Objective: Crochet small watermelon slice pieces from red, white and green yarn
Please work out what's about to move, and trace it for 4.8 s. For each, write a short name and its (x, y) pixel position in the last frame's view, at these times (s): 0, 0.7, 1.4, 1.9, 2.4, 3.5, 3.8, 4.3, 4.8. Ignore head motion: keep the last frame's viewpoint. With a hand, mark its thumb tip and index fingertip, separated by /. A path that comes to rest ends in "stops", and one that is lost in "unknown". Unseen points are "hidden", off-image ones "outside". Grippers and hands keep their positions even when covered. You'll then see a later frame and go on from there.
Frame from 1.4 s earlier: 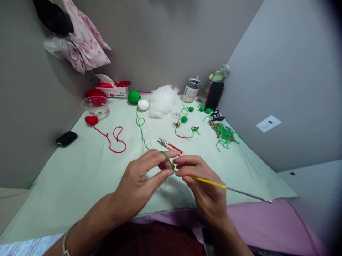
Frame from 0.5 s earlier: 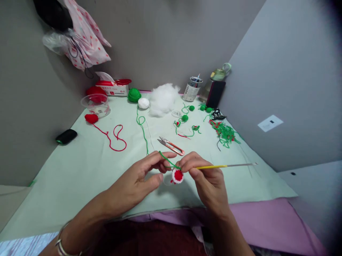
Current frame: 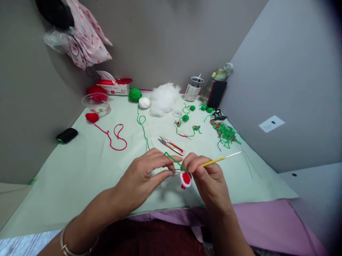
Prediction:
yellow-handled crochet hook: (213, 161) (213, 172) (213, 180) (202, 207) (199, 216) (202, 190) (218, 166) (210, 162) (222, 183)
round crochet watermelon piece: (185, 178) (174, 174) (174, 171) (172, 172) (174, 176) (171, 171) (167, 169) (172, 173) (171, 174)
green working yarn strand: (167, 154) (159, 147) (159, 147) (159, 153) (168, 159) (160, 154) (162, 155) (163, 158) (162, 158)
left hand: (173, 170)/(179, 174) (168, 158)/(173, 152) (169, 155)/(171, 148) (177, 170)/(176, 152) (184, 173)/(182, 154) (175, 168)/(172, 148) (173, 164)/(175, 154) (173, 170)/(175, 157) (175, 171)/(175, 158)
right hand: (197, 166)/(189, 173) (183, 168)/(177, 174) (184, 169)/(176, 172) (178, 178)/(171, 169) (175, 182)/(173, 174) (177, 173)/(172, 168) (194, 163)/(187, 164) (193, 161)/(185, 164) (193, 176)/(183, 175)

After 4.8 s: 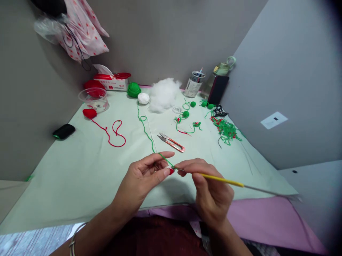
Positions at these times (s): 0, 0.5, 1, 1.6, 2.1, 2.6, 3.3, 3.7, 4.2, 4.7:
yellow-handled crochet hook: (223, 180) (217, 167) (222, 174) (225, 189) (224, 191) (218, 205) (207, 215) (209, 205) (197, 198) (212, 165)
round crochet watermelon piece: (170, 171) (173, 177) (169, 175) (166, 175) (164, 174) (167, 170) (167, 168) (173, 178) (168, 169) (172, 171)
green working yarn strand: (161, 155) (165, 156) (159, 152) (154, 146) (151, 146) (157, 144) (154, 150) (165, 156) (160, 151) (163, 153)
left hand: (174, 168)/(174, 154) (177, 179)/(180, 155) (166, 161)/(173, 154) (161, 153)/(167, 150) (159, 153)/(164, 152) (169, 166)/(172, 148) (164, 166)/(170, 147) (177, 170)/(178, 153) (174, 166)/(171, 146) (176, 169)/(175, 151)
right hand: (193, 173)/(182, 172) (196, 167)/(186, 171) (194, 171)/(182, 174) (189, 179)/(179, 177) (190, 181)/(178, 178) (182, 182)/(172, 180) (178, 184)/(168, 179) (182, 181)/(173, 175) (175, 172)/(166, 167) (187, 162)/(178, 163)

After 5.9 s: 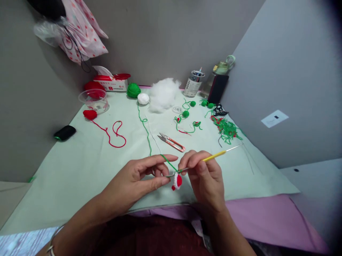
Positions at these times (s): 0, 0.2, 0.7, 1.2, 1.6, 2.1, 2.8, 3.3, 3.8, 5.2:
yellow-handled crochet hook: (213, 157) (216, 160) (217, 202) (217, 172) (195, 199) (208, 160) (209, 156) (207, 162) (212, 158) (206, 165)
round crochet watermelon piece: (177, 181) (174, 181) (170, 169) (170, 175) (167, 171) (172, 171) (166, 174) (171, 171) (170, 174) (172, 172)
green working yarn strand: (163, 156) (159, 155) (156, 154) (160, 154) (163, 156) (160, 154) (161, 153) (159, 152) (159, 154) (161, 154)
left hand: (172, 179)/(180, 159) (168, 169)/(176, 158) (170, 170)/(171, 151) (172, 168)/(173, 150) (173, 166)/(173, 149) (172, 166)/(173, 152) (173, 169)/(173, 147) (175, 170)/(171, 149) (170, 168)/(172, 152) (174, 168)/(172, 151)
right hand: (199, 160)/(189, 167) (197, 165)/(186, 171) (186, 181)/(173, 176) (193, 167)/(182, 171) (175, 174)/(168, 166) (188, 160)/(178, 161) (193, 157)/(185, 162) (185, 162)/(177, 163) (195, 160)/(185, 164) (184, 162)/(176, 164)

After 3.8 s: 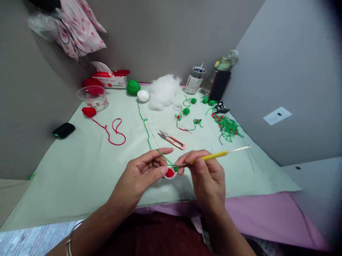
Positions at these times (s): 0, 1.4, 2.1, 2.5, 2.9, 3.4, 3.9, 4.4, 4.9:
yellow-handled crochet hook: (214, 156) (207, 163) (210, 154) (208, 155) (208, 154) (208, 164) (208, 153) (223, 182) (208, 191)
left hand: (170, 166)/(172, 150) (174, 166)/(172, 148) (174, 167)/(176, 147) (175, 168)/(177, 151) (170, 166)/(178, 148) (180, 170)/(177, 149) (173, 167)/(173, 154) (173, 166)/(173, 152) (172, 163)/(175, 151)
right hand: (196, 158)/(186, 162) (184, 159)/(176, 162) (193, 153)/(185, 158) (193, 154)/(185, 159) (192, 154)/(184, 160) (186, 161)/(177, 163) (195, 154)/(187, 161) (190, 172)/(179, 171) (183, 173)/(174, 168)

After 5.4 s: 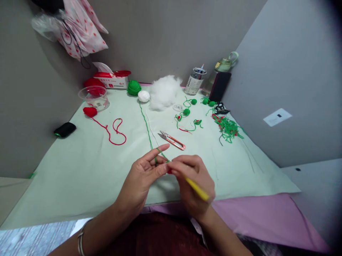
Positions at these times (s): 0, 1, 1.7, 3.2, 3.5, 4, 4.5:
yellow-handled crochet hook: (197, 189) (213, 155) (217, 165) (203, 151) (211, 158) (206, 163) (206, 152)
green working yarn strand: (159, 149) (162, 153) (161, 151) (165, 155) (161, 151) stops
left hand: (173, 162)/(171, 145) (173, 166)/(174, 153) (172, 163)/(173, 150) (172, 171)/(179, 155) (173, 166)/(173, 149) (179, 172)/(178, 152) (173, 166)/(174, 152)
right hand: (174, 169)/(167, 165) (196, 157)/(185, 162) (195, 162)/(184, 163) (194, 151)/(188, 159) (193, 157)/(183, 161) (183, 160)/(177, 161) (196, 153)/(186, 160)

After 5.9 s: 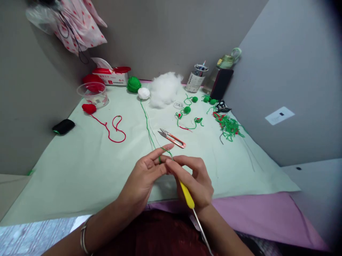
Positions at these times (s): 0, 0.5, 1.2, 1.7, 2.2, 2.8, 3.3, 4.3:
yellow-handled crochet hook: (188, 196) (209, 156) (215, 189) (211, 164) (215, 154) (209, 152) (212, 202) (217, 160)
right hand: (174, 169)/(168, 161) (190, 155)/(182, 157) (183, 174)/(172, 170) (187, 158)/(179, 159) (196, 153)/(187, 155) (193, 152)/(184, 157) (181, 175)/(170, 170) (193, 156)/(183, 156)

